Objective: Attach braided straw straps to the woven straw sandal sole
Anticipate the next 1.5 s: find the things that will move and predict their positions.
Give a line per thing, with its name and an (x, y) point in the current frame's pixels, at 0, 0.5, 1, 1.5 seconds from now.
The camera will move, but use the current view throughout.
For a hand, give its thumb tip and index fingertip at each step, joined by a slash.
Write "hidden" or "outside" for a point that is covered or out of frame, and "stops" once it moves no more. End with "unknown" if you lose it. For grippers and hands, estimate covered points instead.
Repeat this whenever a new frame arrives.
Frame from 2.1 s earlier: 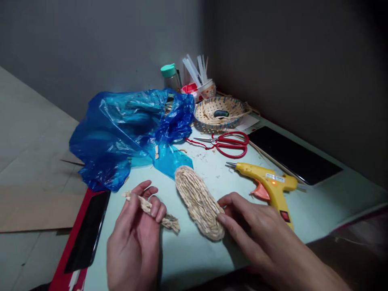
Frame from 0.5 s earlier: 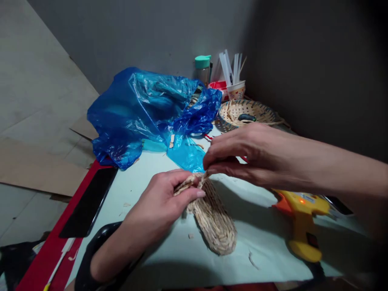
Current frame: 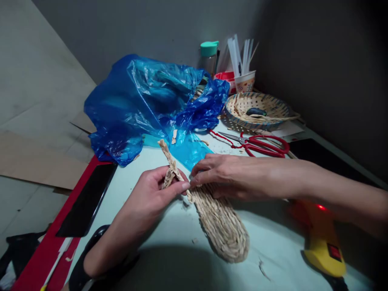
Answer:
braided straw strap with frayed end: (174, 168) (177, 176) (184, 173) (184, 174)
thin braided straw strap: (168, 179) (175, 181) (187, 182) (188, 184)
left hand: (192, 180)/(189, 187) (198, 182)/(195, 186) (207, 178)/(203, 181) (204, 178)/(204, 182)
right hand: (215, 187)/(192, 188) (225, 195)/(223, 190) (222, 184)/(218, 192) (225, 192)/(227, 204)

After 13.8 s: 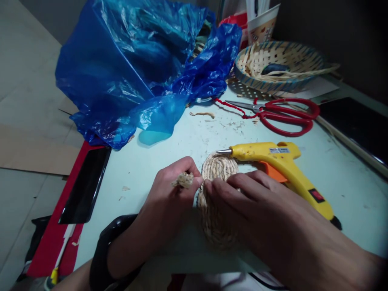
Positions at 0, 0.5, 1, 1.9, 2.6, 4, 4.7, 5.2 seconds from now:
woven straw sandal sole: (215, 200) hidden hidden (219, 203) (226, 221) stops
braided straw strap with frayed end: (187, 181) (182, 180) (184, 179) (169, 178) (157, 188) stops
thin braided straw strap: hidden hidden hidden (114, 187) (198, 227) (227, 158) (219, 193) (273, 161)
left hand: (199, 176)/(196, 189) (195, 179)/(193, 185) (197, 181)/(193, 185) (152, 178)/(148, 168) (211, 224)/(212, 219) (176, 149)/(184, 159) (203, 119)/(249, 128) unknown

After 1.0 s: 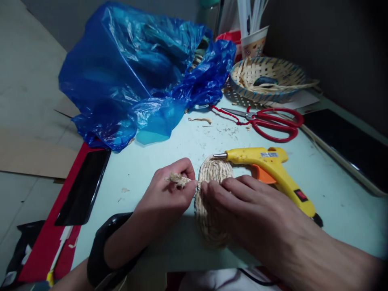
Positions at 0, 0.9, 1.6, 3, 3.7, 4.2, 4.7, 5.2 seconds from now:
woven straw sandal sole: hidden (216, 204) (222, 219) stops
braided straw strap with frayed end: (184, 180) (171, 178) (162, 186) stops
thin braided straw strap: hidden (115, 188) (196, 224) (223, 161) (216, 191) (260, 163) (254, 162) (218, 161)
left hand: (195, 183)/(191, 187) (154, 179)/(149, 170) (208, 222)/(209, 216) (177, 152)/(183, 162) (203, 127)/(241, 136) unknown

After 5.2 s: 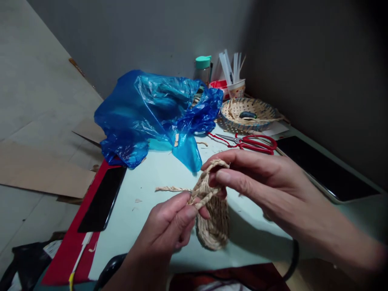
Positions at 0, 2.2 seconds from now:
woven straw sandal sole: (213, 217) (219, 202)
braided straw strap with frayed end: (173, 190) (185, 177)
thin braided straw strap: (209, 174) (166, 168)
left hand: (201, 198)/(208, 219) (209, 216)/(200, 199)
right hand: (212, 171)/(204, 182) (294, 194)/(277, 183)

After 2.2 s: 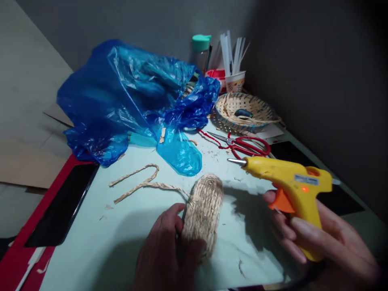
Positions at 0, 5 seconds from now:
woven straw sandal sole: (202, 217) (238, 215)
braided straw strap with frayed end: (165, 187) (185, 166)
left hand: (190, 230)/(182, 208) (212, 199)/(208, 191)

